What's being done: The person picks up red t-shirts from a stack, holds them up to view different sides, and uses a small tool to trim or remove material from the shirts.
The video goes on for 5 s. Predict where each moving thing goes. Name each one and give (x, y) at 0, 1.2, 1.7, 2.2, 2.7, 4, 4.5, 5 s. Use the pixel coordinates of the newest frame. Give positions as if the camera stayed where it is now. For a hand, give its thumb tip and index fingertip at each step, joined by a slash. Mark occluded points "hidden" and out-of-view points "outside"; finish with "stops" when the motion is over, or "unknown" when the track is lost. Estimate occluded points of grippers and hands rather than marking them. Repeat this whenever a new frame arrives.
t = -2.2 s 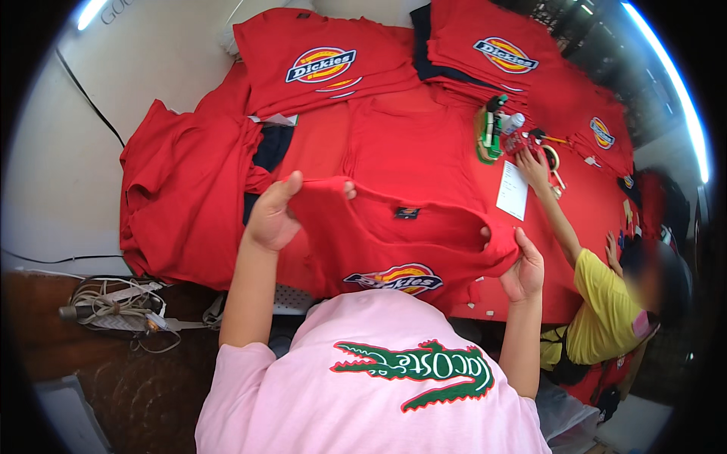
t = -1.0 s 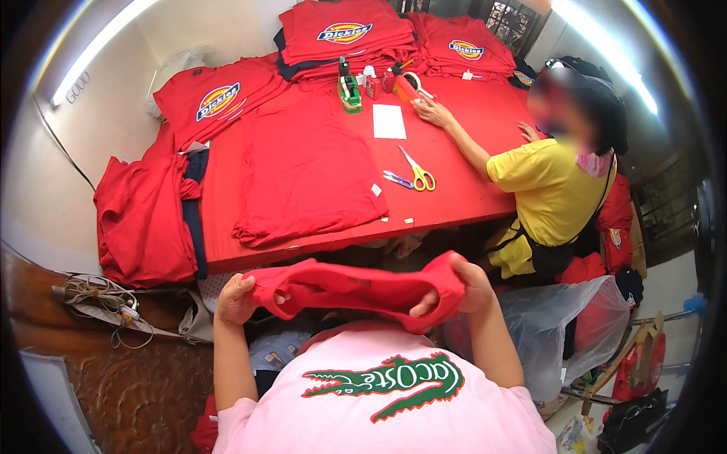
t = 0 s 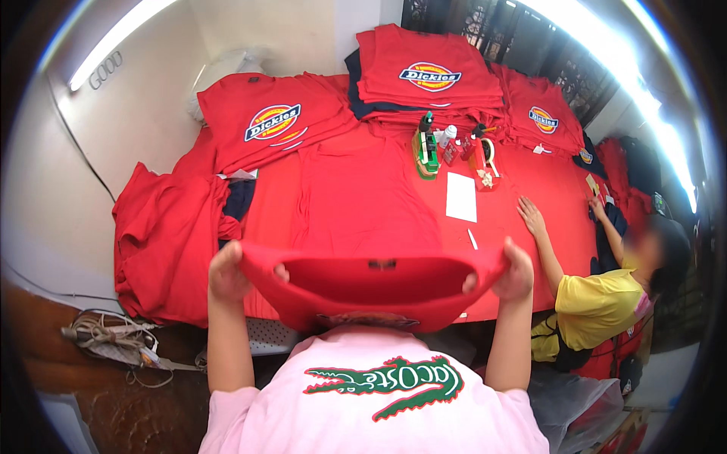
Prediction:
red sleeveless Dickies shirt: (369, 300) (353, 236) (347, 255) (358, 267) (352, 257) (360, 222) (346, 214) (351, 220)
left hand: (226, 241)/(267, 264) (233, 156)/(287, 163) (252, 178)/(285, 167) (257, 188)/(275, 179) (236, 175)/(262, 170) (339, 218)/(346, 193) (379, 256)/(378, 203) (321, 207)/(349, 179)
right hand: (513, 236)/(476, 257) (458, 151)/(437, 159) (451, 190)/(443, 181) (489, 167)/(471, 167) (466, 169)/(451, 167) (432, 195)/(395, 185) (385, 247)/(361, 209) (412, 197)/(381, 180)

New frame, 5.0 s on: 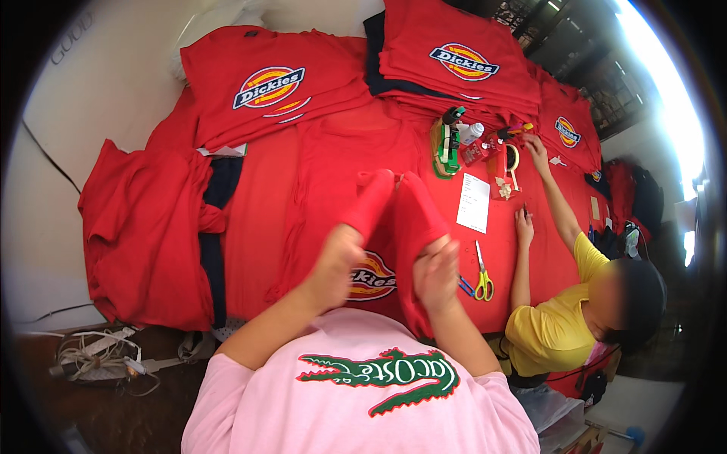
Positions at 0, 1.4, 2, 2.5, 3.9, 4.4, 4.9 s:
red sleeveless Dickies shirt: (381, 259) (357, 272) (361, 275) (366, 308) (427, 166) (357, 279) (355, 275)
left hand: (352, 254)/(378, 196) (276, 289)/(283, 276) (260, 283)/(265, 274) (252, 308)/(246, 307) (160, 119)/(163, 101) (249, 294)/(237, 269) (292, 266)/(290, 256)
right hand: (458, 246)/(416, 204) (425, 295)/(421, 286) (454, 290)/(459, 282) (487, 306)/(490, 300) (591, 163)/(588, 146) (443, 297)/(454, 283) (427, 261)/(426, 250)

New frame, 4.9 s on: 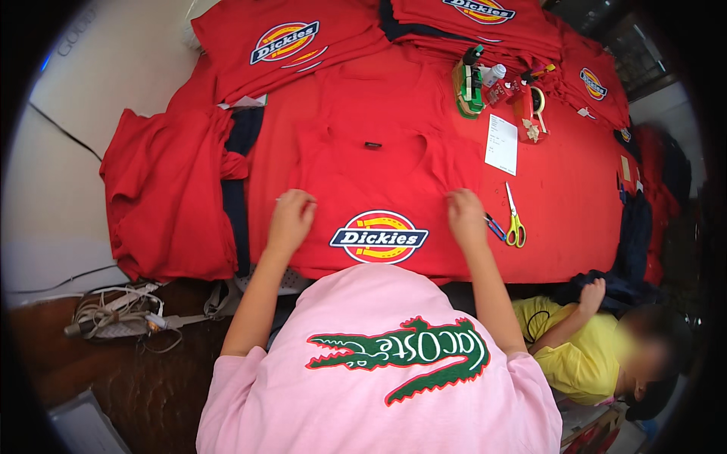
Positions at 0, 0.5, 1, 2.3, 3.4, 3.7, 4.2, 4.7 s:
small blue thread snips: (494, 227) (494, 227) (494, 227) (492, 223) (440, 179) (481, 179) (503, 222) (503, 222)
left hand: (313, 209)/(310, 199) (345, 158)/(328, 134) (433, 150)/(426, 146) (418, 139)/(422, 133) (419, 169)/(422, 161) (421, 141)/(426, 131) (417, 148)/(417, 148) (417, 126)/(419, 126)
right hand: (452, 202)/(452, 191) (451, 152)/(454, 146) (454, 143)/(458, 153) (496, 231)/(499, 227) (434, 183)/(439, 180) (473, 182)/(477, 183) (477, 232)/(484, 229) (472, 253)/(481, 248)

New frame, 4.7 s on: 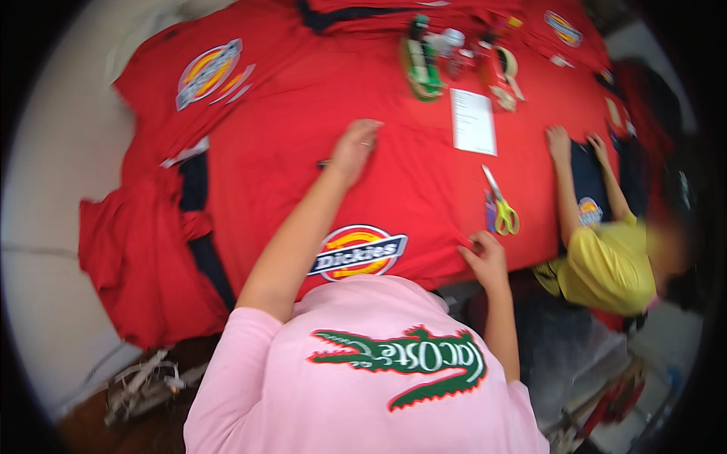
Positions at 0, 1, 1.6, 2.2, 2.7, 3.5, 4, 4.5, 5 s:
red sleeveless Dickies shirt: (361, 227) (352, 222) (351, 223) (350, 223) (431, 331) outside stops
inside-out red sleeveless shirt: (324, 102) (324, 102) (324, 102) (324, 102) (324, 102) (324, 102) (324, 102) (324, 102) (358, 191)
left hand: (373, 128)/(376, 126) (315, 193)/(296, 165) (268, 283)/(253, 277) (257, 282)/(255, 280) (125, 317)/(129, 301) (306, 21)/(296, 19) (330, 246)/(316, 221) (290, 273)/(262, 265) (273, 266)/(270, 267)
right hand: (461, 251)/(471, 245) (382, 174)/(396, 140) (463, 257)/(472, 244) (464, 258)/(462, 259) (641, 250)/(642, 238) (544, 16)/(531, 11) unknown

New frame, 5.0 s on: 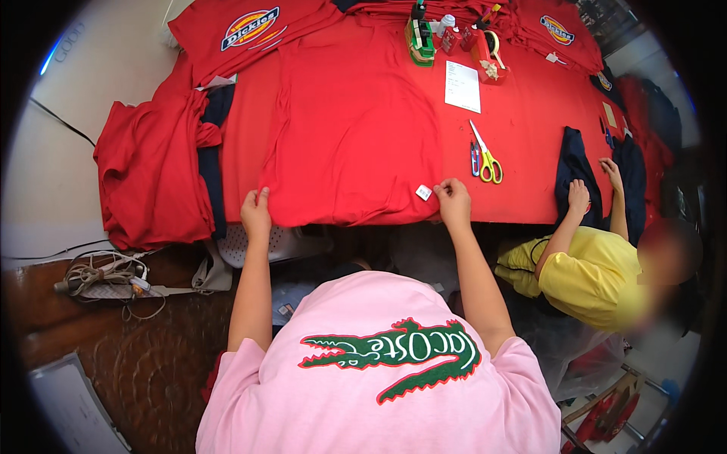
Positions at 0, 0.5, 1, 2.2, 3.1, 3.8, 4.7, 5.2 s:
inside-out red sleeveless shirt: (352, 136) (346, 183) (347, 157) (353, 161) (346, 152) (344, 189) stops
small blue thread snips: (474, 158) (474, 158) (474, 158) (474, 158) (474, 158) (474, 158) (463, 160) (375, 174)
left hand: (263, 189)/(261, 195) (259, 250)/(256, 245) (240, 447)/outside (286, 104)/(273, 95) (271, 92)/(269, 93) (314, 168)/(316, 146) (334, 176)/(332, 173) (329, 182)/(326, 178)
right hand: (437, 187)/(443, 188) (444, 246)/(446, 244) (413, 182)/(415, 177) (414, 94)/(420, 80) (431, 100)/(434, 96) (373, 150)/(373, 123) (463, 164)/(468, 157) (382, 163)/(379, 162)

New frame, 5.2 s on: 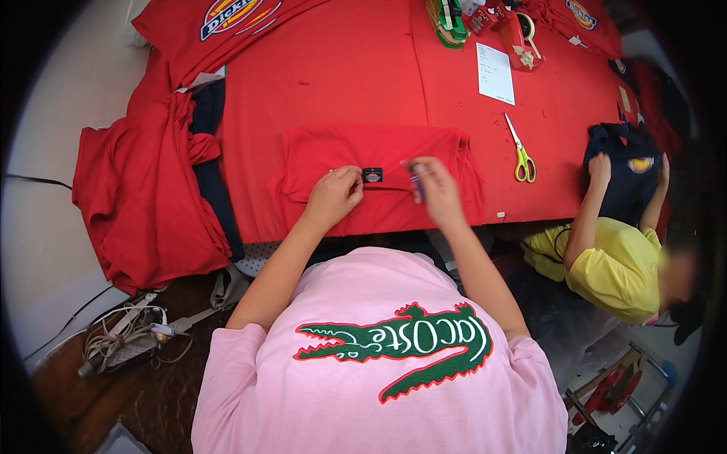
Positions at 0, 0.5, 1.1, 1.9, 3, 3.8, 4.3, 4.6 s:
small blue thread snips: (415, 182) (385, 182) (382, 185) (380, 181) (390, 188) (473, 96) (344, 186) (517, 152)
left hand: (358, 188)/(355, 183) (360, 187)/(357, 180) (361, 183)/(359, 179) (353, 179)/(350, 174) (298, 192)/(291, 188) (288, 189)/(290, 188) (286, 184)/(297, 178) (282, 193)/(286, 189)
right hand: (421, 167)/(415, 164) (378, 190)/(385, 184) (377, 190)/(380, 183) (374, 184)/(378, 177) (394, 188)/(393, 173) (451, 95)/(450, 93) (323, 194)/(320, 184) (494, 152)/(496, 161)

